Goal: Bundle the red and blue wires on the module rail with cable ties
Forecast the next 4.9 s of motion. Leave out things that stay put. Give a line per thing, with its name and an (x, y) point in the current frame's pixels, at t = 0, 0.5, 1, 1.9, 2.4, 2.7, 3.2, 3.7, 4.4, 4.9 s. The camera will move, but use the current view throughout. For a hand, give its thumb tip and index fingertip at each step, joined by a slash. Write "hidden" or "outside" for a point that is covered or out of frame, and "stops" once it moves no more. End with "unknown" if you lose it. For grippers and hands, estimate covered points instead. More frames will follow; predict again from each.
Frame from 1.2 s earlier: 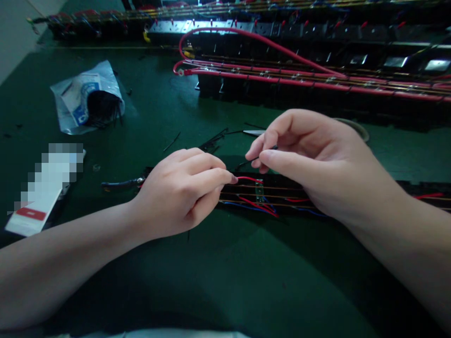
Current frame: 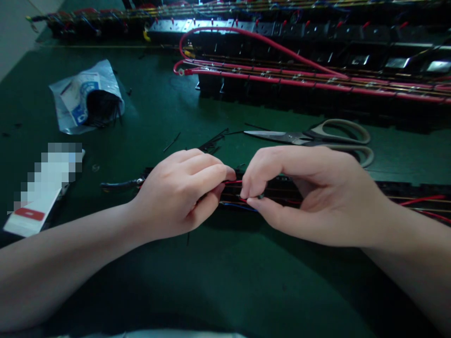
black cable tie: (256, 196) (248, 215) (241, 208) (242, 206) (240, 187) (239, 187) (238, 188) (230, 180) (232, 181) (233, 184)
left hand: (218, 186)/(229, 182) (217, 185)/(230, 181) (217, 185)/(230, 179) (220, 187)/(226, 183) (221, 185)/(221, 182) (208, 173)/(220, 176) (213, 175)/(224, 178) (216, 176)/(222, 172) (219, 178)/(225, 181) (219, 181)/(228, 184)
right hand: (252, 194)/(253, 201) (250, 208)/(250, 224) (244, 197)/(243, 217) (245, 199)/(244, 216) (246, 187)/(244, 193) (244, 186)/(241, 194) (245, 187)/(242, 195) stops

